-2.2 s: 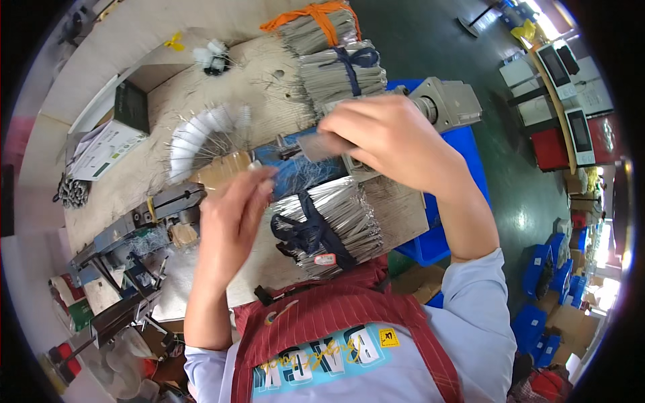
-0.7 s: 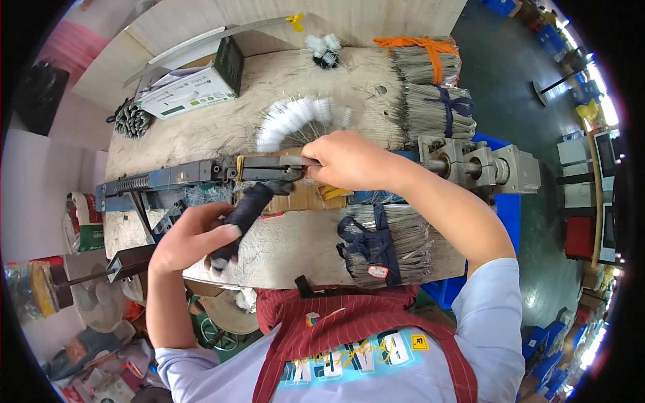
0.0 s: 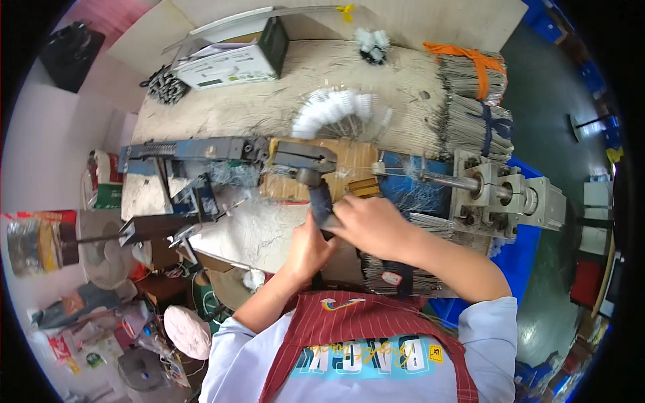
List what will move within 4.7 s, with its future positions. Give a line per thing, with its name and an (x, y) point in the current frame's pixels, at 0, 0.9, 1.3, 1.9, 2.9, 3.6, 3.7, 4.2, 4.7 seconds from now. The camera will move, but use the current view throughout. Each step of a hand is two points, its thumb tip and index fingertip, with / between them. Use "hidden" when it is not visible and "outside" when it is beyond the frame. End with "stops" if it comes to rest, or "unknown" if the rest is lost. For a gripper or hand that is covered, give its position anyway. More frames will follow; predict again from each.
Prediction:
flat metal plate: (331, 221) (428, 213) (424, 179) (372, 154) (406, 145) (384, 150) (380, 157) (383, 166) (386, 193)
yellow bristle holder: (364, 187) (403, 219) (406, 174) (376, 170) (366, 162) (365, 163) (364, 163) (356, 165) (370, 187)
white brush bristles: hidden (278, 224) (382, 167) (367, 166) (365, 170) (364, 168) (363, 168) (356, 165) (373, 164)
left hand: (339, 235)/(318, 208) (281, 229)/(292, 242) (380, 170)/(389, 185) (367, 172)/(380, 186) (326, 164)/(364, 161) (324, 171)/(365, 166) (322, 170)/(364, 166) (323, 167)/(364, 167) (386, 213)/(381, 192)
right hand: (339, 228)/(345, 214) (410, 220)/(408, 204) (418, 186)/(425, 163) (381, 161)/(383, 156) (417, 149)/(417, 134) (405, 167)/(412, 156) (401, 176)/(407, 162) (383, 202)/(379, 168) (400, 228)/(398, 195)

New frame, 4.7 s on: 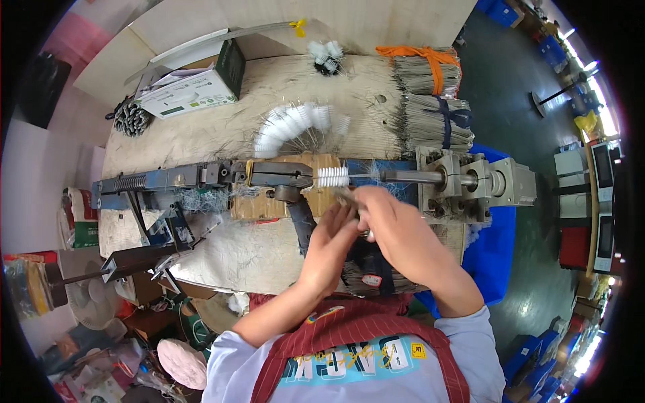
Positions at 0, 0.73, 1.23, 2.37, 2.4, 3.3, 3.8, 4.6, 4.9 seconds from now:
flat metal plate: (350, 200) (315, 252) (353, 184) (435, 235) (436, 242) (444, 219) (355, 174) (300, 184) (313, 167)
yellow bristle holder: (333, 197) (352, 218) (352, 218) (365, 216) (365, 211) (343, 196) stops
black cloth-wrapped clamp handle: (302, 224) (308, 222) (291, 218) (294, 224) (294, 224) (294, 224) (294, 224) (298, 222) (245, 222)
folded metal wire: hidden hidden hidden hidden hidden (398, 223) (329, 171) hidden hidden
left hand: (353, 220)/(347, 200) (182, 295)/(183, 297) (316, 269)/(311, 252) (353, 219)/(360, 206) (352, 216)/(359, 203) (382, 229)/(391, 231) (319, 184)/(309, 183) (308, 217)/(306, 214) (244, 237)/(247, 228)
right hand: (369, 231)/(362, 201) (305, 248)/(319, 227) (372, 188)/(368, 179) (427, 243)/(434, 234) (429, 247)/(436, 239) (438, 220)/(443, 203) (372, 180)/(369, 163) (317, 184)/(325, 181) (311, 181)/(316, 180)

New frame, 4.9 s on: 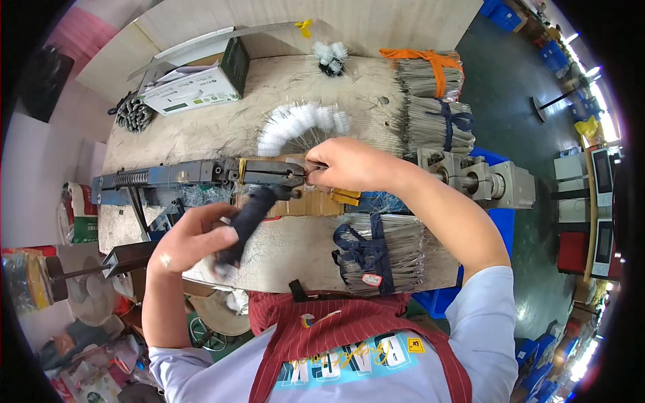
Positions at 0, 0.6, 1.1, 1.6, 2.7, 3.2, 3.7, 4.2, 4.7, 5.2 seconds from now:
flat metal plate: (314, 166) (305, 237) (354, 190) (395, 221) (330, 167) (338, 162) (326, 190) (331, 175) (344, 166) (360, 246)
yellow bristle holder: (346, 196) (346, 196) (347, 200) (377, 229) (339, 180) (345, 181) (325, 174) (321, 175) (339, 189) (348, 192)
black cloth-wrapped clamp handle: (247, 220) (293, 218) stops
white brush bristles: hidden hidden (205, 236) (212, 244) (332, 178) (334, 180) (327, 179) (322, 179) (333, 176) (333, 176)
left hand: (246, 235)/(248, 226) (318, 243)/(307, 232) (207, 237)/(218, 241) (214, 248)/(226, 254) (329, 183)/(346, 195) (315, 177)/(340, 173) (285, 183)/(327, 176) (286, 184)/(327, 176) (343, 200)/(347, 184) (194, 277)/(217, 284)
right hand: (313, 180)/(318, 179) (308, 240)/(318, 227) (361, 199)/(360, 186) (386, 226)/(383, 216) (342, 172)/(347, 165) (350, 173)/(360, 164) (346, 197)/(351, 188) (356, 207)/(347, 177) (371, 196)/(360, 168) (352, 255)/(356, 241)

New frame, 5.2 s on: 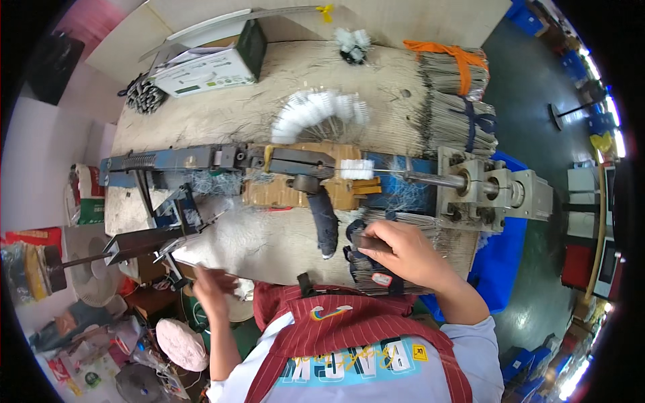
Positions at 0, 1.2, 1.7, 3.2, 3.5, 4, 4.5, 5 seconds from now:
flat metal plate: (373, 244) (370, 151) (412, 201) (325, 167) (315, 173) (329, 158) (317, 229) (365, 185)
yellow bristle holder: (365, 186) (365, 186) (370, 183) (351, 187) (351, 187) (351, 187) (351, 187) (348, 199)
black cloth-wrapped clamp handle: (324, 222) (259, 210) (298, 216) (298, 216) (311, 213) (299, 231) (305, 210) (305, 216)
white brush bristles: (356, 169) (357, 135) (352, 108) (352, 108) (352, 108) hidden hidden hidden
left hand: (199, 263)/(222, 271) (236, 221)/(239, 216) (353, 203)/(367, 180) (260, 191)/(257, 180) (318, 207)/(315, 203) (294, 247)/(301, 237) (325, 232)/(308, 211) (221, 218)/(232, 222)
right hand: (364, 252)/(369, 237) (388, 151)/(393, 147) (420, 202)/(426, 196) (337, 175)/(344, 168) (329, 175)/(338, 169) (330, 169)/(338, 163) (317, 235)/(329, 219) (371, 195)/(367, 178)

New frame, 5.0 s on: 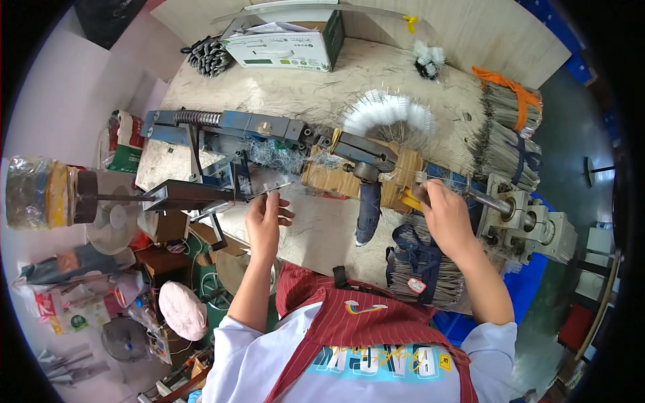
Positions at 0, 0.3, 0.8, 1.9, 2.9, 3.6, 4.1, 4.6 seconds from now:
flat metal plate: (421, 193) (441, 226) (454, 195) (432, 166) (428, 183) (433, 176) (444, 184) (403, 237)
yellow bristle holder: (412, 200) (429, 224) (454, 190) (435, 180) (420, 168) (413, 171) (417, 193) (417, 193)
thin metal feeder lever: (217, 231) (217, 231) (217, 231) (217, 231) (217, 231) (217, 231) (217, 231) (183, 231)
white brush bristles: (272, 188) (278, 195) (429, 174) (420, 175) (421, 173) (418, 171) (426, 174) (426, 174)
left hand: (272, 192)/(280, 199) (276, 200)/(285, 214) (422, 177)/(429, 194) (412, 181)/(422, 196) (376, 172)/(410, 172) (379, 168)/(412, 175) (421, 225)/(413, 203) (181, 245)/(184, 248)
right hand: (424, 204)/(425, 186) (431, 229)/(430, 219) (456, 202)/(461, 182) (430, 179)/(433, 175) (449, 199)/(457, 191) (433, 211)/(434, 177) (453, 212)/(454, 190) (389, 244)/(403, 225)

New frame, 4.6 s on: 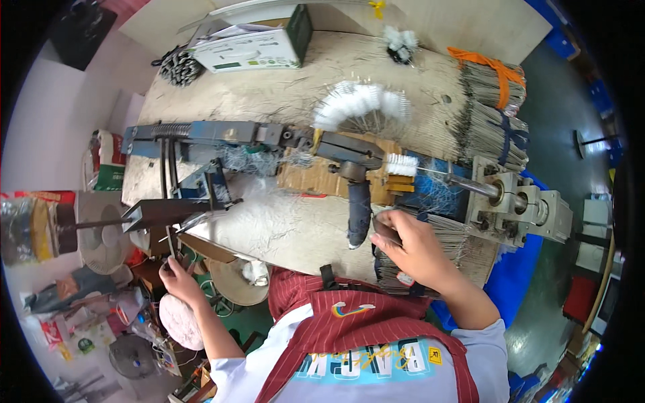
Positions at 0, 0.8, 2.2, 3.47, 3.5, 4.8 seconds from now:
flat metal plate: (386, 231) (416, 184) (499, 240) (359, 155) (361, 151) (404, 185)
black cloth-wrapped clamp handle: (359, 212) (359, 204) (353, 199) (327, 194) (320, 190) (344, 205)
thin metal feeder lever: (170, 245) (197, 244) stops
folded metal wire: hidden hidden (487, 239) hidden hidden (399, 166)
left hand: (170, 258)/(174, 261) (358, 249)/(360, 234) (432, 250)/(437, 233) (340, 193)/(327, 183) (334, 193)/(316, 181) (243, 199)/(255, 205)
right hand: (371, 239)/(385, 219) (438, 185)/(439, 177) (487, 235)/(493, 221) (373, 167)/(381, 161) (373, 166)/(381, 159) (406, 194)/(405, 176)

